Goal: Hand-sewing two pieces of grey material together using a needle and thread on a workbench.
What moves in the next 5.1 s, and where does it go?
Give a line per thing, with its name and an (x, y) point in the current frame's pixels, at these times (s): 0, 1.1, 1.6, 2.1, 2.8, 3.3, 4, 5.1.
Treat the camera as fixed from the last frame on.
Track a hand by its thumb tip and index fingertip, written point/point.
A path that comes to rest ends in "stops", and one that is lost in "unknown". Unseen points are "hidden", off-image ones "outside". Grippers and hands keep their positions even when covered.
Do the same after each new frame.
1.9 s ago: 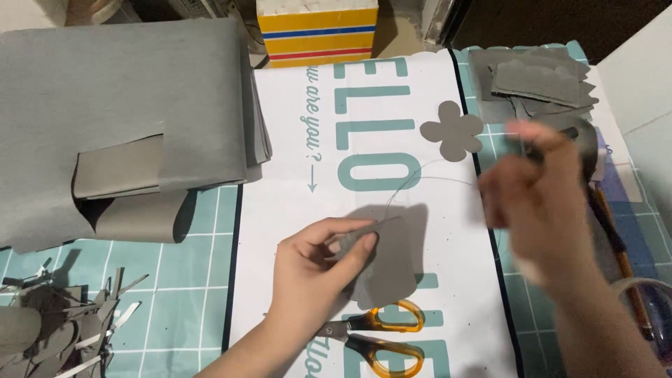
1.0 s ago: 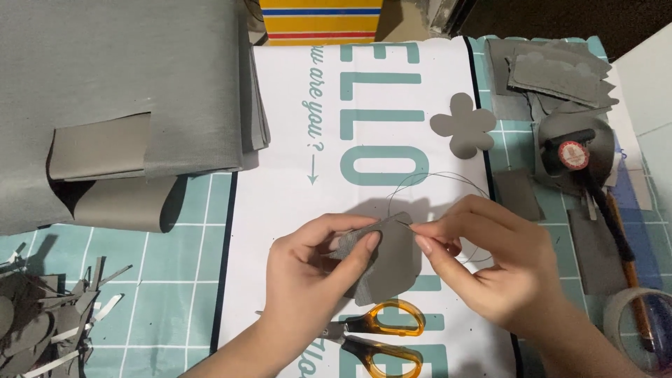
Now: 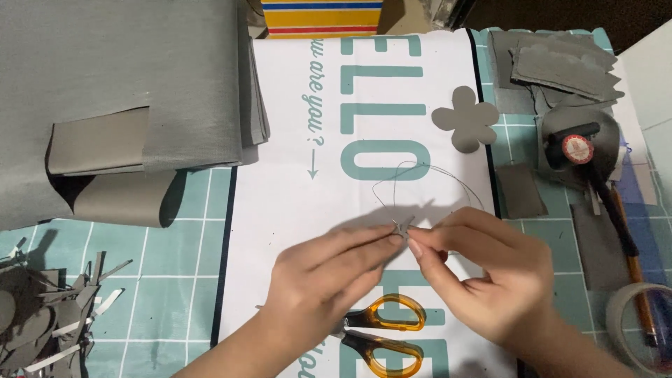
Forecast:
layered grey material pieces with rounded corners: (397, 231) (345, 302) (343, 303) (347, 304) (346, 303) (370, 298) (383, 299) (406, 297)
sewing needle with grey thread: (405, 232) (377, 257) (376, 259) (385, 263) (383, 259) (398, 245) (408, 231) (487, 197)
left hand: (382, 262)/(393, 241) (368, 250)/(375, 260) (372, 248)/(377, 265) (371, 259)/(383, 268) (374, 253)/(388, 265) (377, 238)/(384, 246) (379, 235)/(365, 241) (391, 244)/(375, 249)
right hand: (417, 236)/(418, 242) (402, 266)/(397, 252) (403, 269)/(398, 260) (417, 271)/(407, 263) (413, 269)/(403, 261) (416, 257)/(417, 249) (418, 240)/(414, 242) (524, 227)/(553, 231)

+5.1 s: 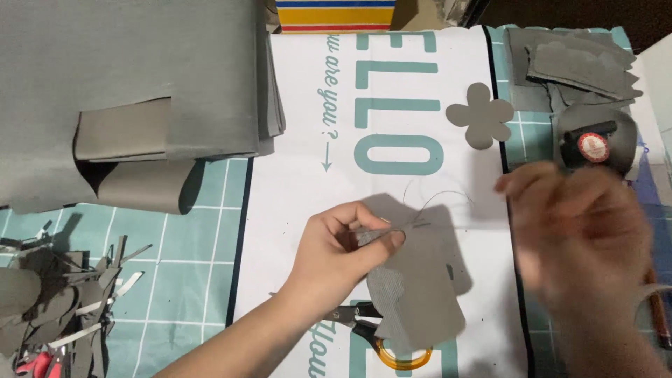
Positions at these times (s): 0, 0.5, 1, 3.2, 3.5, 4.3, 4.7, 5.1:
layered grey material pieces with rounded corners: (413, 289) (375, 217) (388, 231) (321, 202) (390, 242) (384, 251) stops
sewing needle with grey thread: (496, 191) hidden hidden hidden (411, 204) (388, 202) (381, 220) (382, 221)
left hand: (398, 236)/(384, 241) (370, 209)/(366, 211) (380, 208)/(374, 190) (325, 176)/(321, 173) (378, 212)/(384, 201) (366, 204)/(380, 197) (376, 208)/(374, 208) (376, 210)/(374, 208)

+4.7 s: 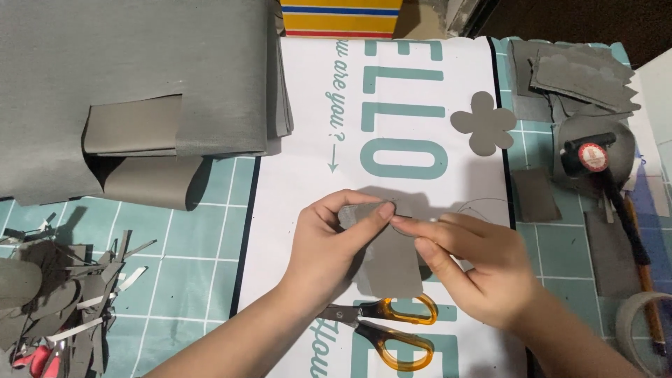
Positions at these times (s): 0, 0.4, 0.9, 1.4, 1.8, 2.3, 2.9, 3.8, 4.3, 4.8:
layered grey material pieces with rounded corners: (386, 252) (391, 251) (393, 245) (394, 247) (387, 241) (391, 233) (391, 250) (390, 271) (384, 260) (398, 244)
sewing needle with grey thread: (394, 218) (395, 219) (418, 221) (418, 216) (419, 221) (420, 225) (428, 240) outside (610, 191) (528, 207)
left hand: (389, 207)/(386, 207) (389, 209)/(386, 207) (395, 220)/(396, 213) (395, 221)/(396, 212) (402, 238)/(395, 231) (401, 241)/(400, 230) (411, 270)/(431, 254) (396, 229)/(401, 231) (384, 209)/(389, 215) (400, 218)/(400, 206)
right hand: (424, 242)/(400, 223) (431, 242)/(402, 222) (432, 227)/(436, 229) (434, 223)/(432, 228) (431, 230)/(436, 241) (428, 233)/(435, 239) (434, 245)/(436, 247) outside unknown

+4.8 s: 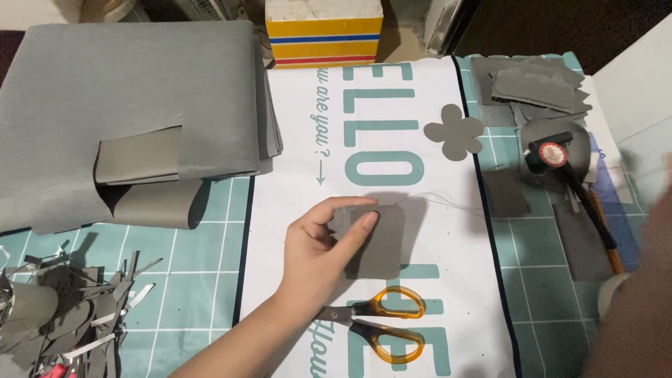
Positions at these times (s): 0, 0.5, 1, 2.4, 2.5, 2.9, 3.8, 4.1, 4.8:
layered grey material pieces with rounded corners: (374, 242) (381, 240) (381, 242) (347, 271) (347, 273) (349, 275) (376, 262) (379, 279) (372, 253)
sewing needle with grey thread: (487, 201) (408, 221) (407, 217) (379, 255) (374, 250) (378, 236) (398, 220) (396, 228) hidden
left hand: (373, 218)/(373, 208) (378, 222)/(380, 208) (379, 224)/(380, 210) (364, 233)/(371, 237) (364, 234)/(373, 238) (366, 237)/(377, 242) (374, 216)/(371, 224) (385, 229)/(356, 246) (366, 210)/(353, 228)

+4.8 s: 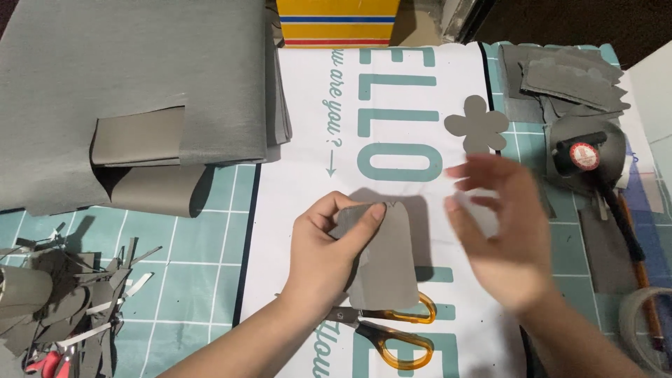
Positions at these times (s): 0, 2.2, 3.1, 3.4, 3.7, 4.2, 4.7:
layered grey material pieces with rounded corners: (382, 257) (338, 207) (386, 248) (382, 258) (383, 262) (390, 257) (394, 253)
sewing needle with grey thread: hidden hidden (413, 218) (394, 248) (395, 243) (408, 215) (409, 213)
left hand: (378, 210)/(363, 228) (347, 182)/(345, 176) (392, 219)/(399, 209) (398, 221)/(403, 209) stops

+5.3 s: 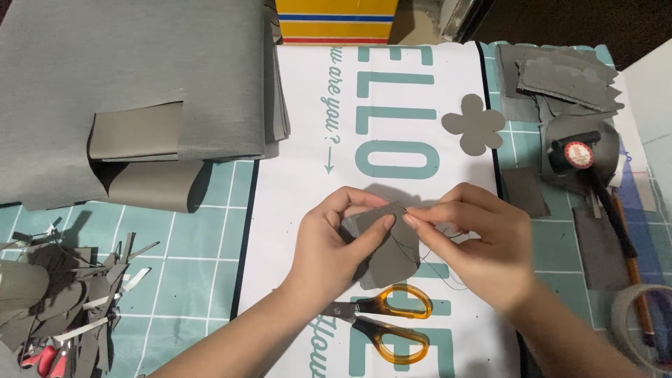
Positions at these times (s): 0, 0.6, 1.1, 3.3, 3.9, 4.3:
layered grey material pieces with rounded corners: (386, 247) (378, 234) (364, 226) (359, 205) (360, 206) (365, 212)
left hand: (388, 219)/(385, 208) (386, 231)/(395, 223) (380, 222)/(379, 210) (347, 184)/(357, 183) (348, 179)/(357, 182) (354, 183)/(359, 197)
right hand: (412, 218)/(410, 217) (414, 225)/(413, 229) (412, 229)/(413, 234) unknown

